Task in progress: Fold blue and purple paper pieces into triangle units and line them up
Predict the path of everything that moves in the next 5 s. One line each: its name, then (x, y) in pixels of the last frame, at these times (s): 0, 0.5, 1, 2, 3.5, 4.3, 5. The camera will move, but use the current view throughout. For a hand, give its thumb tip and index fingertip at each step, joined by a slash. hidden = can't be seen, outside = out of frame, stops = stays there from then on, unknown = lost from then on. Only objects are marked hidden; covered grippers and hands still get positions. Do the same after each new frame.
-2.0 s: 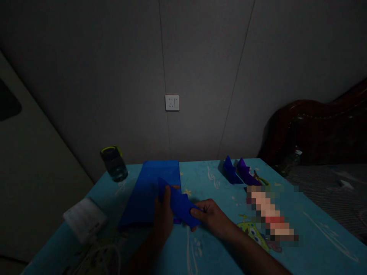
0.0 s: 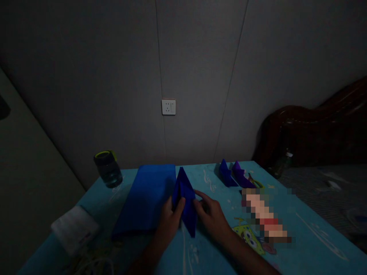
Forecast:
dark blue paper boat: (185, 200) (177, 189) (214, 172) stops
light blue paper sheet: (149, 196) (149, 196) (153, 196) (156, 195) (187, 201) (192, 207) (188, 202)
left hand: (184, 196)/(184, 193) (177, 191)/(176, 191) (163, 189)/(164, 187) (141, 195)/(137, 193) (163, 190)/(164, 184) (171, 197)/(172, 188) (169, 196)/(173, 185)
right hand: (193, 201)/(189, 194) (187, 214)/(185, 213) (219, 184)/(217, 185) (195, 205)/(190, 206) (209, 189)/(207, 185) (218, 181)/(212, 177) (204, 196)/(203, 187)

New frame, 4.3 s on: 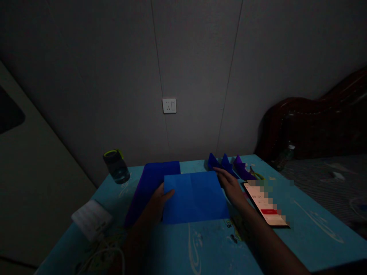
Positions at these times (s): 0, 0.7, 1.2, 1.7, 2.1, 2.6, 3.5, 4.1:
light blue paper sheet: (195, 197) (191, 193) (188, 201) (189, 203) (189, 202) (188, 201) (190, 199) (190, 195)
left hand: (175, 189)/(176, 181) (173, 189)/(177, 179) (177, 200)/(187, 194) (190, 222)/(187, 198) (186, 207)/(187, 201) (179, 198)/(182, 194) (185, 198)/(181, 190) (186, 196)/(183, 192)
right hand: (219, 174)/(213, 171) (206, 188)/(205, 180) (201, 199)/(191, 195) (196, 223)/(190, 196) (195, 205)/(191, 199) (193, 198)/(193, 194) (205, 188)/(204, 180) (207, 183)/(206, 177)

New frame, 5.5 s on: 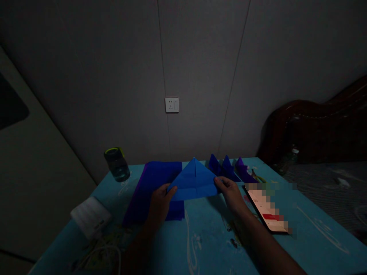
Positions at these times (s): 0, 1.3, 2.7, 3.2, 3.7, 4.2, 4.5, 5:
light blue paper sheet: (195, 182) (193, 177) (190, 179) (190, 179) (186, 185) (189, 194) (191, 194) (196, 197)
left hand: (176, 187)/(176, 187) (173, 186)/(172, 179) (185, 196)/(185, 183) (191, 202)/(195, 186) (180, 189)/(179, 181) (183, 195)/(184, 187) (184, 194)/(187, 190) (187, 196)/(187, 184)
right hand: (214, 179)/(210, 183) (213, 180)/(211, 178) (201, 189)/(198, 181) (200, 190)/(193, 185) (199, 195)/(204, 173) (202, 205)/(197, 193) (204, 197)/(201, 195) (206, 187)/(205, 180)

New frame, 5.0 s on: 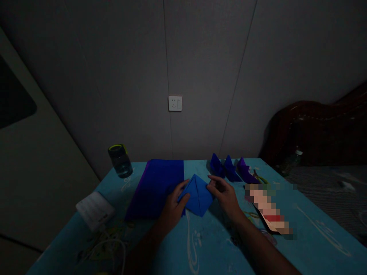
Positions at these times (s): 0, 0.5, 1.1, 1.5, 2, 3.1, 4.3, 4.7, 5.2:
light blue paper sheet: (197, 195) (193, 193) (193, 185) (194, 184) (193, 188) (198, 190) (191, 188) (196, 196) (195, 205)
left hand: (189, 194)/(189, 182) (185, 191)/(181, 177) (183, 190)/(182, 190) (187, 195)/(185, 193) (187, 193)/(184, 187) (193, 200)/(193, 182) (192, 197)/(193, 192) (197, 204)/(197, 197) (194, 207)/(192, 197)
right hand: (207, 185)/(207, 178) (205, 187)/(199, 189) (206, 189)/(204, 185) (208, 190)/(207, 190) (207, 188)/(205, 187) (198, 196)/(200, 177) (196, 201)/(193, 195) (202, 195)/(200, 190) (200, 204)/(200, 197)

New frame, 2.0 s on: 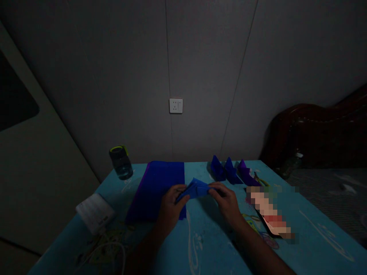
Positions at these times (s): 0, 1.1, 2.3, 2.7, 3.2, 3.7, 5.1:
light blue paper sheet: (194, 189) (199, 191) (192, 189) (197, 198) (196, 207) (191, 188) (185, 202)
left hand: (188, 195)/(185, 188) (194, 202)/(194, 184) (194, 199)/(194, 194) (198, 206)/(198, 199) (196, 209)/(193, 199) (179, 187)/(178, 184) (183, 198)/(182, 196)
right hand: (208, 190)/(206, 188) (199, 198)/(201, 179) (197, 203)/(195, 197) (203, 197)/(202, 192) (201, 206)/(201, 199) (210, 186)/(210, 186) (190, 200)/(188, 208)

